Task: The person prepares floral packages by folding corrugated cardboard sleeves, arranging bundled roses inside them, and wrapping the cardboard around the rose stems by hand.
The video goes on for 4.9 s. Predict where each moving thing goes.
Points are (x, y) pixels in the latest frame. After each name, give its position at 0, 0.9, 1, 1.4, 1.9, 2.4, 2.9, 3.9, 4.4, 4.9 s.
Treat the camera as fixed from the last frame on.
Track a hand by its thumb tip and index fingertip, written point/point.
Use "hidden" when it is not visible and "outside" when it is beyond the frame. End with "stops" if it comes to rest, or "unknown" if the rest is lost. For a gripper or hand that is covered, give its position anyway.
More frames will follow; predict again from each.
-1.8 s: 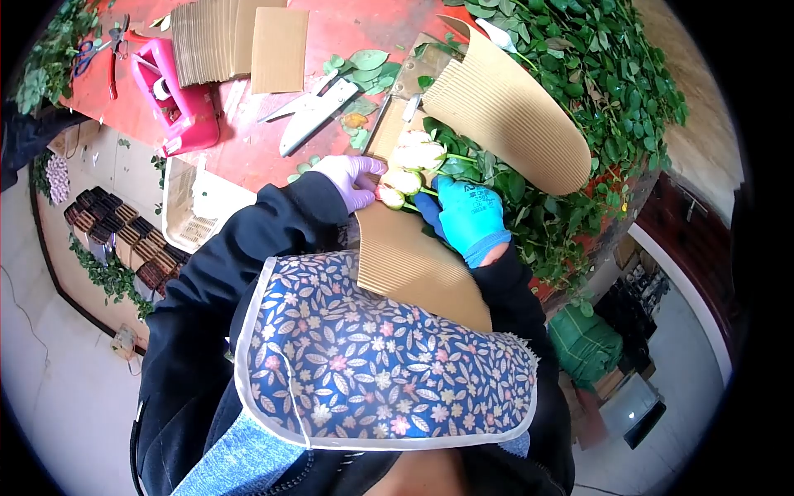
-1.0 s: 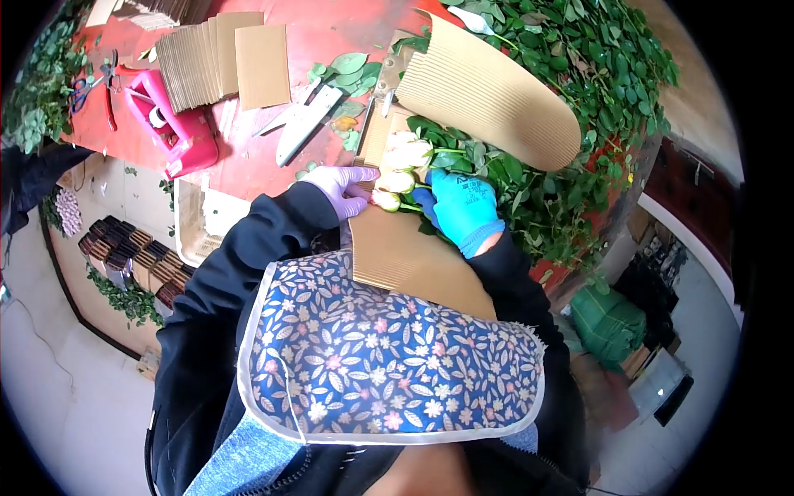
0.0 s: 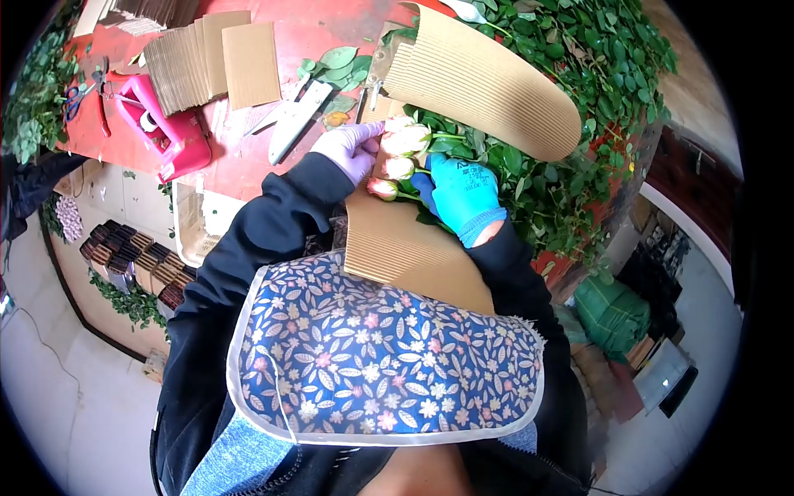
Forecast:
bunch of pale pink roses: (426, 156) (425, 158) (426, 158) (433, 154) (436, 152) (433, 147) (423, 174) (411, 173) stops
left hand: (367, 156)/(383, 131) (363, 180)/(376, 159) (364, 180)/(378, 159) (360, 192)/(382, 189) (387, 191)/(398, 174) (387, 189)/(400, 175) (381, 186)/(394, 172) (393, 147)/(400, 137) (403, 152)/(428, 136) (390, 158)/(408, 141)
right hand: (420, 179)/(431, 168) (418, 177)/(432, 172) (420, 176)/(432, 171) (423, 182)/(429, 177) (421, 184)/(423, 179) (431, 178)/(433, 170) (438, 154)/(435, 135) (425, 132)/(432, 110) (432, 139)/(435, 112) (433, 147)/(440, 125)

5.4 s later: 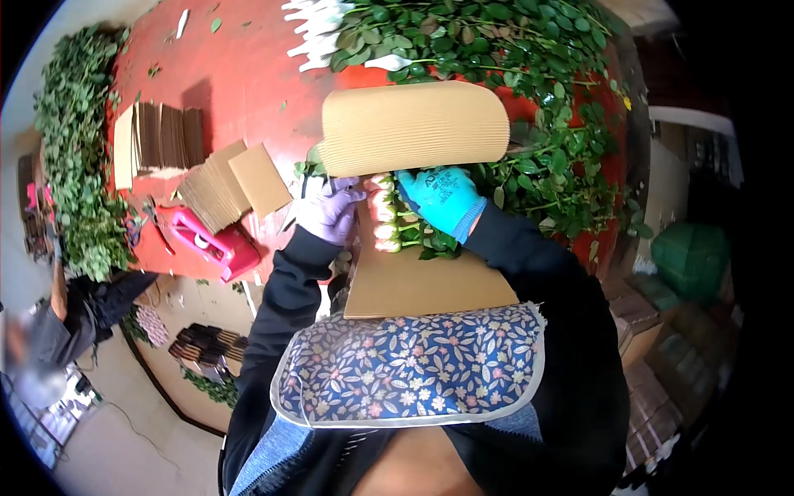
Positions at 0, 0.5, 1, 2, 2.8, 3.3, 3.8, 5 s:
left hand: (347, 204)/(364, 192) (381, 226)/(388, 208) (375, 194)/(377, 184) (328, 210)/(327, 200) (366, 228)/(363, 223) (369, 231)/(369, 223) (358, 229)/(351, 223) (397, 229)/(389, 214)
right hand: (414, 185)/(407, 164) (401, 177)/(400, 164) (404, 194)/(403, 179) (421, 205)/(418, 188) (414, 252)/(430, 248) (414, 254)/(429, 250) (417, 238)/(426, 231) (421, 238)/(425, 235)

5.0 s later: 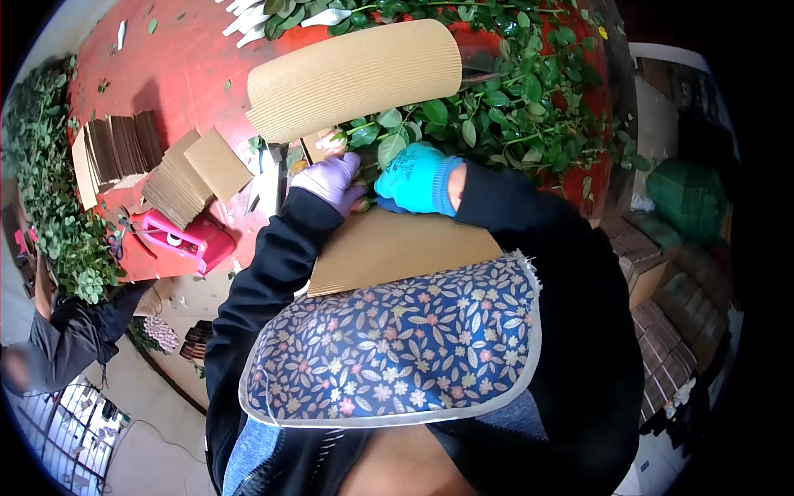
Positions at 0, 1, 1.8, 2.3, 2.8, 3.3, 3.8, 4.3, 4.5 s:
large corrugated cardboard sheet: (355, 81) (355, 81) (357, 163) (376, 176) (378, 187) (377, 180) (396, 202) (390, 195) (393, 201)
small cardboard rectangle: (218, 164) (218, 164) (218, 164) (218, 164) (218, 164) (191, 158) (240, 165) (353, 162) (349, 164)
left hand: (361, 188)/(350, 173) (358, 192)/(350, 144) (345, 179)/(336, 139) (340, 173)/(339, 144) (231, 179)/(193, 179) (194, 187)/(175, 180) (232, 200)/(229, 185) (345, 186)/(335, 181) (345, 186)/(333, 179)
right hand: (390, 193)/(394, 189) (386, 195)/(394, 187) (441, 60)/(400, 57) (353, 153)/(351, 126) (373, 179)/(358, 139) (374, 178)/(357, 137) (374, 177)/(355, 137) (373, 185)/(357, 151) (356, 189)/(326, 155)

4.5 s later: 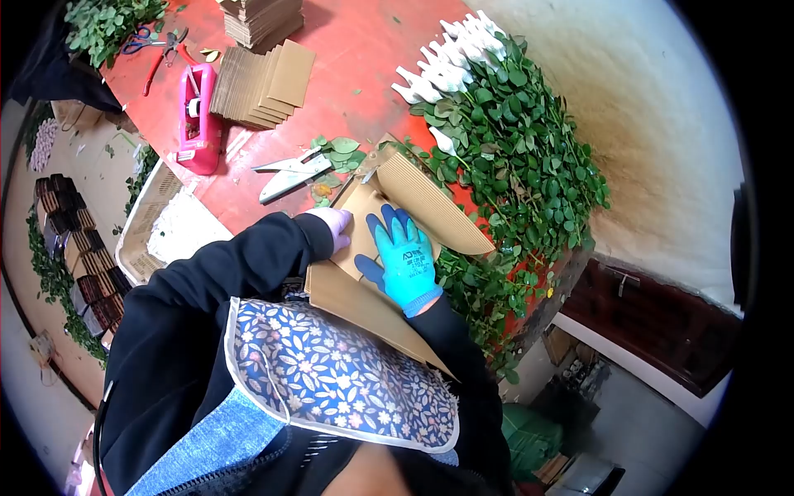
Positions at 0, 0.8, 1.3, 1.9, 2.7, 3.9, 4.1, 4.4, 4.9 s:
large corrugated cardboard sheet: (375, 285) (359, 282) (357, 282) (380, 274) (368, 288) (374, 294) (376, 289) (371, 277) (379, 275)
small cardboard rectangle: (365, 233) (360, 229) (370, 233) (370, 233) (373, 231) (385, 233) (379, 242) (374, 238) (384, 234)
rose with white net sleeve: (474, 176) (474, 176) (474, 176) (474, 176) (474, 176) (474, 176) (474, 176) (480, 188) (402, 290)
left hand: (347, 242)/(341, 228) (334, 228)/(338, 216) (361, 253)/(370, 221) (353, 244)/(364, 219) (355, 243)/(368, 215) (354, 248)/(373, 212) (350, 250)/(370, 213) (345, 248)/(363, 211) (346, 224)/(363, 205)
right hand: (364, 256)/(375, 218) (368, 257)/(376, 221) (376, 257)/(385, 226) (456, 252)/(458, 234) (373, 268)/(375, 240) (378, 275)/(377, 253) (462, 262)/(461, 240) (495, 206)/(500, 197) (446, 316)/(440, 295)

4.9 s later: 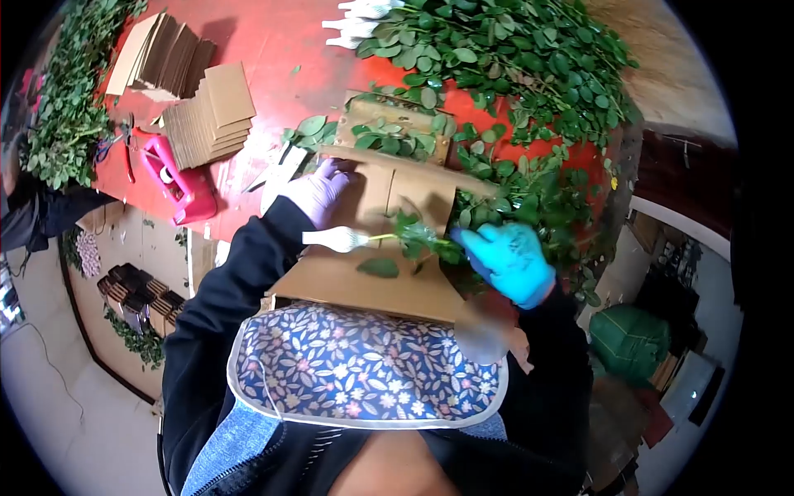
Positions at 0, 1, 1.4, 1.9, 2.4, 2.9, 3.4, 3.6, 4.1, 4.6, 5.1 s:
rose with white net sleeve: hidden hidden hidden outside outside outside (485, 181) (448, 228) (434, 199) (435, 202) (444, 219)
left hand: (344, 198)/(352, 173) (353, 232)/(358, 168) (352, 236)/(355, 171) (354, 239)/(350, 182) (359, 243)/(346, 186) (356, 237)/(353, 182) (355, 234)/(350, 181) (357, 235)/(339, 201) (357, 222)/(380, 189) (359, 231)/(369, 212) (362, 227)/(380, 205)
right hand: (477, 253)/(461, 234) (416, 319)/(400, 290) (502, 142)/(492, 111) outside (510, 13)/outside (559, 3)/outside (546, 198)/(531, 168) (498, 240)/(485, 221) (465, 242)/(463, 199) (470, 229)/(469, 204) (491, 254)/(487, 218)

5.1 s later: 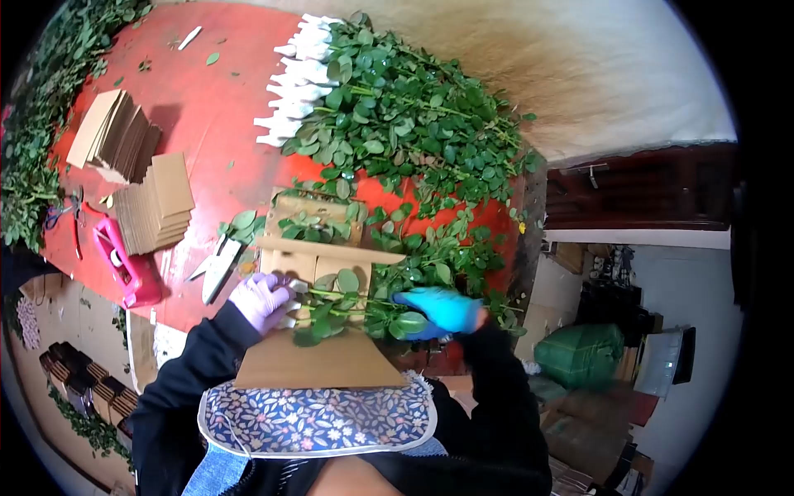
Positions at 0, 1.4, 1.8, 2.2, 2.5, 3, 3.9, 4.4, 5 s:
rose with white net sleeve: (357, 298) hidden (338, 289) (335, 299) (333, 307) stops
bunch of white-netted roses: hidden (387, 266) (592, 204) (356, 281) (352, 268) (346, 272) (335, 268) (335, 272) (332, 278)
left hand: (288, 311)/(301, 292) (283, 305)/(297, 281) (281, 306)/(296, 281) (283, 301)/(292, 282) (283, 302)/(295, 281) (284, 301)/(294, 282) (284, 305)/(294, 283) (284, 291)/(283, 269) (275, 281)/(274, 281)
right hand: (405, 320)/(398, 290) (411, 260)/(395, 242) (597, 199)/(588, 185) (386, 294)/(371, 274) (364, 276)/(353, 264) (359, 284)/(355, 266) (333, 269)/(328, 253) (332, 274)/(331, 260) (336, 277)/(327, 262)

